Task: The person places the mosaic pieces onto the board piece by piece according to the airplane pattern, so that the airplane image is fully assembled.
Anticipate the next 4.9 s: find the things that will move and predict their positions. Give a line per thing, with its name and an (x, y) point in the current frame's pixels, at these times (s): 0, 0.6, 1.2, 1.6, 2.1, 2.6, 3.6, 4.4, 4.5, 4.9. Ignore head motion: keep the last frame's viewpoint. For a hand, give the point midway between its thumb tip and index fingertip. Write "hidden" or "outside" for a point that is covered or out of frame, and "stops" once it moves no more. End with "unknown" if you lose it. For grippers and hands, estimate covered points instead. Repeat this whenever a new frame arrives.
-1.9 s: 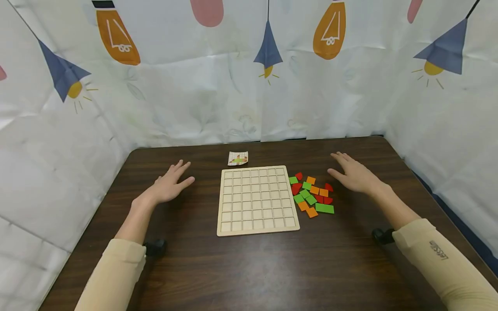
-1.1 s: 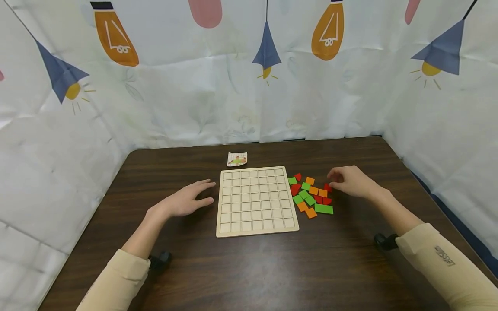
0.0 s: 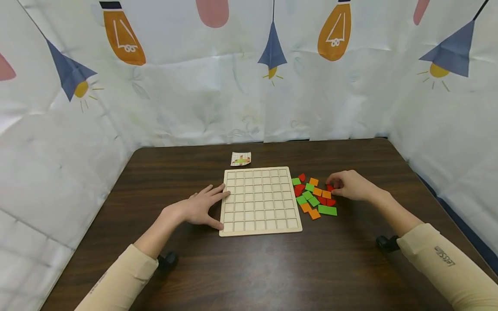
red quarter-circle tile: (330, 187) (329, 186) (328, 184) (313, 182) (298, 184) (289, 184) (284, 186) (288, 185) stops
right hand: (323, 191) (323, 191) (322, 186) (307, 184) (290, 187) (280, 189) (277, 190) (282, 187) (282, 187) (292, 178)

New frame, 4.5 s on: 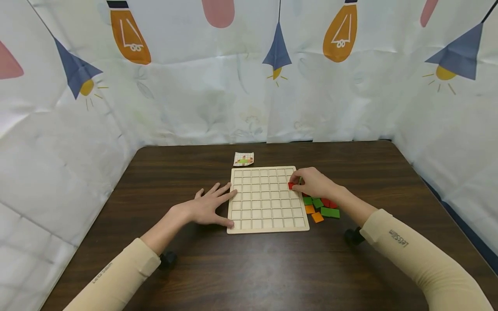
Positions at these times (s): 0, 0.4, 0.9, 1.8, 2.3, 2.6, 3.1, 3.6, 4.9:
orange square tile: (317, 183) (317, 183) (317, 183) (318, 180) (319, 179) (318, 177) (309, 180) (301, 188) (294, 193)
right hand: (285, 188) (295, 179) (310, 181) (314, 182) (315, 181) (314, 180) (305, 183) (296, 190) (290, 196)

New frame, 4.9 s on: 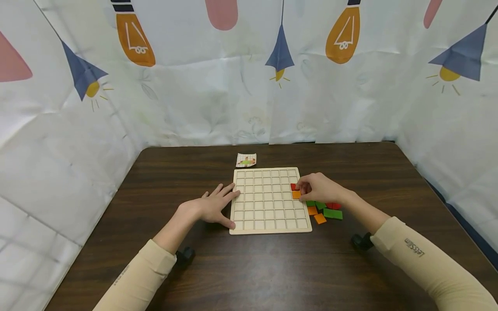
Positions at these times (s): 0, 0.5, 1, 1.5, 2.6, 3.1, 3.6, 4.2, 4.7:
red quarter-circle tile: hidden hidden (311, 180) (311, 179) (313, 178) (311, 179) (305, 185) (300, 192) (298, 197)
right hand: (292, 197) (299, 188) (305, 180) (304, 180) (306, 179) (304, 182) (297, 187) (292, 195) (289, 202)

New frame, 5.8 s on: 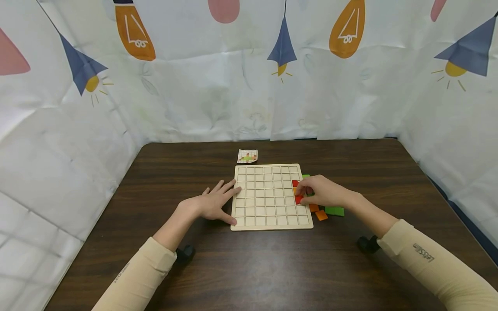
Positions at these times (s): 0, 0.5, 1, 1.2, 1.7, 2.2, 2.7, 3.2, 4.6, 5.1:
orange square tile: (327, 189) (327, 189) (327, 189) (327, 189) (327, 188) (327, 188) (329, 183) (320, 184) (295, 190) (292, 191)
right hand: (292, 202) (304, 190) (317, 190) (321, 191) (322, 190) (324, 191) (324, 187) (316, 187) (290, 192) (286, 193)

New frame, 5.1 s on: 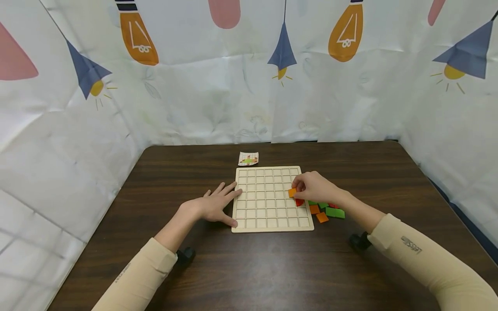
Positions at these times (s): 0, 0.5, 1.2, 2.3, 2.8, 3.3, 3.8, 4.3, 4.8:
orange square tile: (338, 198) (338, 198) (338, 198) (338, 198) (338, 196) (336, 192) (333, 190) (332, 188) (327, 182)
right hand: (287, 195) (284, 195) (284, 196) (319, 193) (334, 196) (332, 194) (328, 191) (328, 192) (323, 184)

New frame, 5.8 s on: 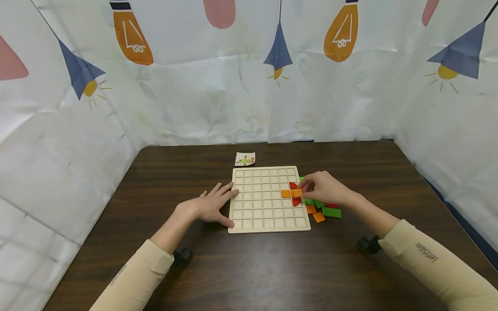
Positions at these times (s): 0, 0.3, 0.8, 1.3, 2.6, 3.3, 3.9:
orange square tile: (296, 193) (293, 197) (288, 201) stops
right hand: (293, 196) (288, 200) (283, 204) (282, 205) (309, 189) (313, 186) (313, 185)

